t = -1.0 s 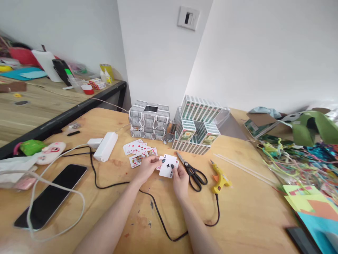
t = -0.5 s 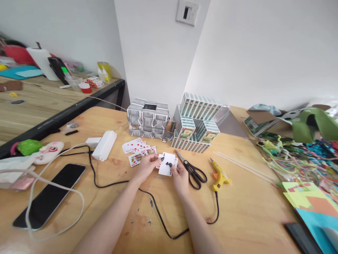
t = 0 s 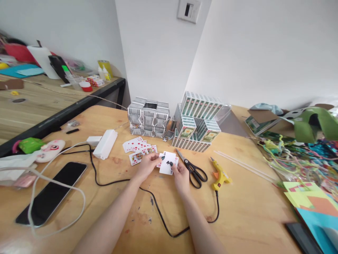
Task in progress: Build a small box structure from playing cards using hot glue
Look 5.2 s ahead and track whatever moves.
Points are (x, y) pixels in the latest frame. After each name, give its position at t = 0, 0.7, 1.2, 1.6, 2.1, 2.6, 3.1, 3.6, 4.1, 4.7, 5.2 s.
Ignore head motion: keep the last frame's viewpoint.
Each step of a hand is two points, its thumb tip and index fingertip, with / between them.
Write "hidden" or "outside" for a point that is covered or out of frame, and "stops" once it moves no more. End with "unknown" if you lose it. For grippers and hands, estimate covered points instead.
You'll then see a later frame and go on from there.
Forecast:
left hand: (164, 159)/(163, 159) (165, 163)/(168, 162) (168, 163)/(168, 162) (163, 159)/(165, 162) (167, 162)/(168, 162) (168, 161)/(168, 162) (168, 161)/(167, 162) (166, 160)/(166, 162) (167, 161)/(168, 161) (166, 160)/(162, 168) (164, 158)/(161, 166)
right hand: (172, 163)/(170, 158) (173, 163)/(171, 160) (171, 164)/(168, 163) (174, 163)/(170, 160) (172, 164)/(169, 162) (172, 164)/(170, 161) (173, 164)/(171, 168) (172, 164)/(170, 165) (172, 164)/(170, 164) (170, 165)/(170, 168) (170, 165)/(170, 168)

